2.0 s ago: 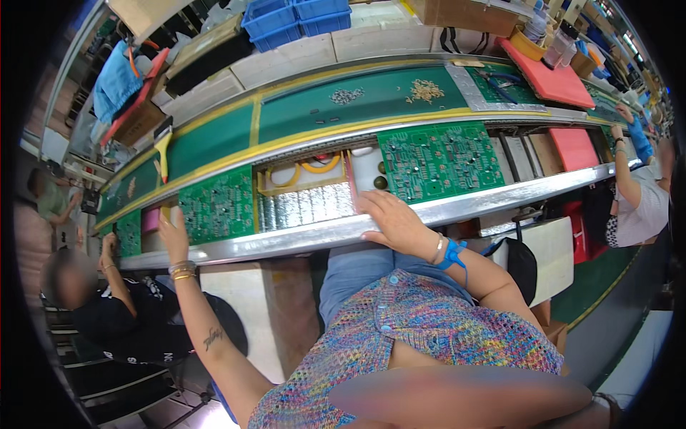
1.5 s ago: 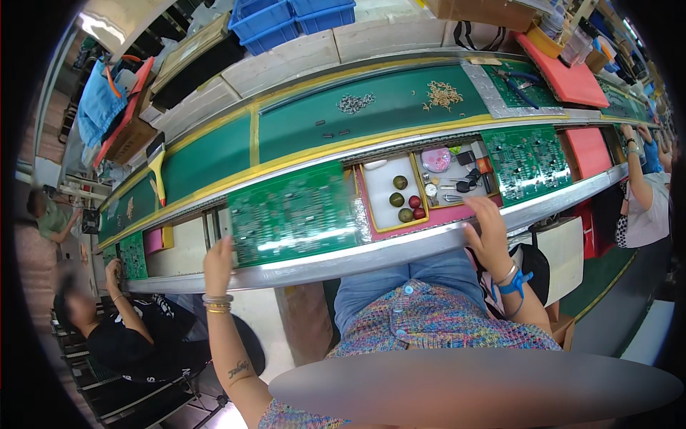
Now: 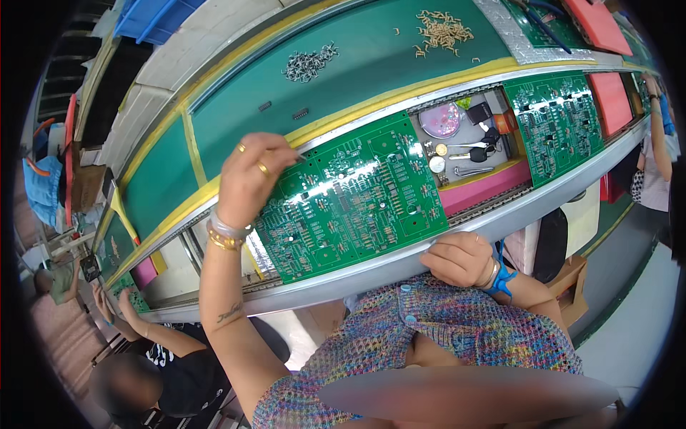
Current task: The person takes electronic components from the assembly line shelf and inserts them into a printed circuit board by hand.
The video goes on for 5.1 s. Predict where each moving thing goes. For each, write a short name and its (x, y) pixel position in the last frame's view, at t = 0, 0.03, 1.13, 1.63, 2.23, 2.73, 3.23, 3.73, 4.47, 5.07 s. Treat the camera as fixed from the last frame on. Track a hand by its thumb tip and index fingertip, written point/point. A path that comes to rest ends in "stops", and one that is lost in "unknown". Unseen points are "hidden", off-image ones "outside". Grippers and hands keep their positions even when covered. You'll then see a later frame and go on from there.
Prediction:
green printed circuit board: (348, 201) (348, 201) (348, 201) (348, 201) (348, 201) (349, 193) (372, 185) stops
black IC chip: (300, 159) (307, 164) (340, 177) (364, 174) (392, 170) stops
black IC chip: (300, 113) (300, 113) (300, 113) (300, 113) (300, 113) (298, 110) (296, 212) hidden hidden hidden
left hand: (287, 163)/(292, 156) (294, 169)/(301, 162) (333, 194)/(347, 186) (335, 196)/(345, 188) (315, 176)/(326, 164) (298, 117)/(299, 104) (285, 215)/(290, 207) (289, 217)/(300, 209) stops

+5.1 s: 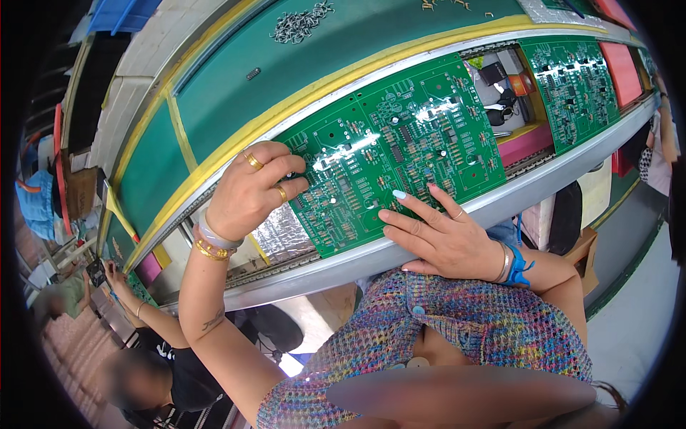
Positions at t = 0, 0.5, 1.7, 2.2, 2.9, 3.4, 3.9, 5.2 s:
black IC chip: hidden hidden hidden (294, 201) (346, 275) (374, 270) (369, 254) (372, 252)
left hand: (288, 194)/(302, 183) (288, 194)/(302, 182) (293, 189)/(299, 183) (288, 211)/(295, 192) (343, 283)/(336, 270) (373, 278)/(360, 272) (366, 260)/(359, 259) (366, 258)/(360, 260)
right hand: (409, 271)/(390, 231) (408, 269)/(389, 231) (406, 268)/(387, 229) (407, 261)/(388, 225) (374, 292)/(361, 273) (384, 278)/(380, 268) (387, 259)/(389, 251) (381, 254)/(392, 252)

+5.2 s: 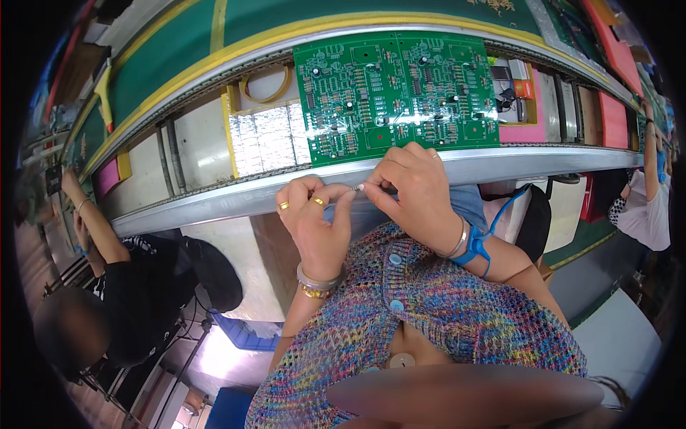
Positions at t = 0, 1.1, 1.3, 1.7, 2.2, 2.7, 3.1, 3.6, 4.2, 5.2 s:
black IC chip: (359, 189) (327, 138) (320, 126) (320, 90) (324, 90) (322, 84) stops
small grey jumper wire: hidden hidden hidden hidden hidden hidden hidden hidden outside (313, 74)
small grey jumper wire: hidden hidden hidden hidden hidden hidden hidden outside (384, 18) (414, 66)
left hand: (350, 196)/(344, 195) (337, 220)/(360, 211) (292, 144)/(318, 131) (293, 97)/(314, 92) (295, 100)/(317, 91) (314, 53)/(324, 43) outside outside (356, 1)/outside (302, 81)/(306, 70)
right hand: (369, 191)/(383, 189) (361, 228)/(338, 181) (384, 202)/(383, 157) (387, 204)/(386, 172) (385, 206)/(383, 173) (419, 183)/(411, 163) (390, 4)/outside (382, 12)/(374, 1) (403, 27)/(397, 20) (423, 70)/(424, 64)

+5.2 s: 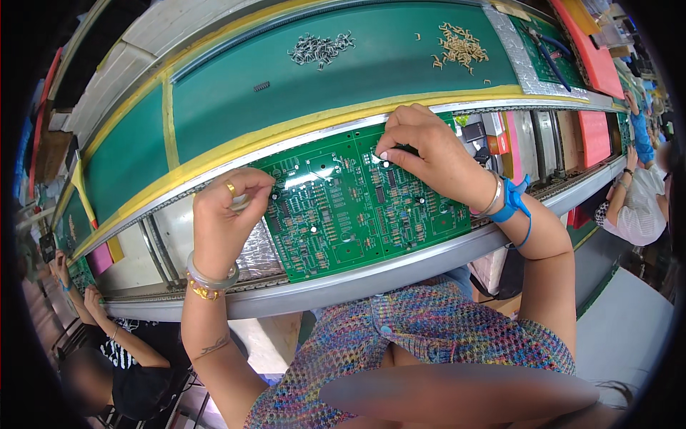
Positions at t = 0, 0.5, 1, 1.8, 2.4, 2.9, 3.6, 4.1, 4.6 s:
small grey jumper wire: (378, 154) (380, 156) (378, 156) (377, 145) (378, 144) (389, 142) (389, 146) (388, 154) (380, 160)
left hand: (265, 191)/(267, 179) (268, 193)/(271, 183) (271, 195)/(275, 185) (270, 194)/(272, 183) (262, 192)/(264, 181) (263, 195)/(262, 187) (262, 195)/(268, 187) (242, 193)/(243, 189) (245, 192)/(245, 188)
right hand: (389, 157)/(389, 151) (392, 158)/(391, 151) (391, 159)/(390, 154) (391, 151)/(382, 143) (390, 148)/(386, 143) (403, 142)/(398, 136) (402, 148)/(398, 139) (399, 155)/(395, 149) (393, 164)/(386, 157)

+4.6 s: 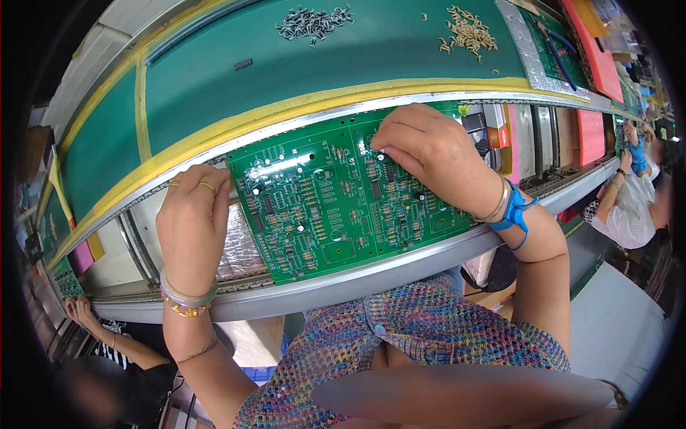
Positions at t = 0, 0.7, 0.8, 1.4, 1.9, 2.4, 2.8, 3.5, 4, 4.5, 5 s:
small grey jumper wire: hidden hidden hidden (308, 44) (263, 127) (250, 154) (253, 156) (251, 175) (247, 177) (249, 178) hidden
small grey jumper wire: hidden hidden hidden (325, 36) (319, 63) (329, 78) (329, 78) (341, 95) (375, 126) (379, 133) (371, 140)
left hand: (224, 184)/(224, 179) (271, 65)/(267, 56) (280, 58)/(276, 50) (302, 52)/(296, 44) (255, 128)/(259, 115) (241, 160)/(245, 146) (244, 166)/(246, 154) (244, 183)/(243, 172) (240, 185)/(241, 177) (239, 184)/(243, 173) (219, 176)/(219, 165)
right hand: (389, 153)/(383, 146) (357, 45)/(333, 37) (352, 43)/(330, 34) (334, 37)/(332, 30) (331, 56)/(323, 52) (349, 51)/(330, 43) (351, 63)/(336, 56) (350, 95)/(350, 87) (392, 126)/(387, 118) (394, 133)/(389, 125) (386, 141)/(384, 135)

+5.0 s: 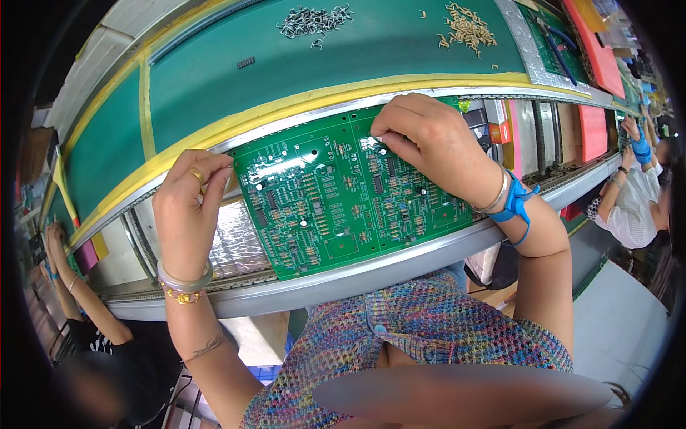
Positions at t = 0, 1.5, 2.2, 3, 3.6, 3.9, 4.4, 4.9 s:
small grey jumper wire: hidden (322, 44) (275, 98) (247, 171) (253, 167) stops
small grey jumper wire: hidden (323, 29) (308, 46) (336, 64) (359, 93) (354, 101) (380, 132) (377, 132)
left hand: (224, 173)/(225, 162) (314, 47)/(314, 38) (254, 105)/(266, 92) (241, 179)/(243, 166) (246, 178)/(245, 167) stops
right hand: (388, 137)/(386, 131) (332, 26)/(327, 19) (314, 46)/(316, 40) (352, 68)/(345, 58) (369, 95)/(371, 88) (371, 106)/(368, 97) (395, 133)/(391, 124) (392, 133)/(388, 124)

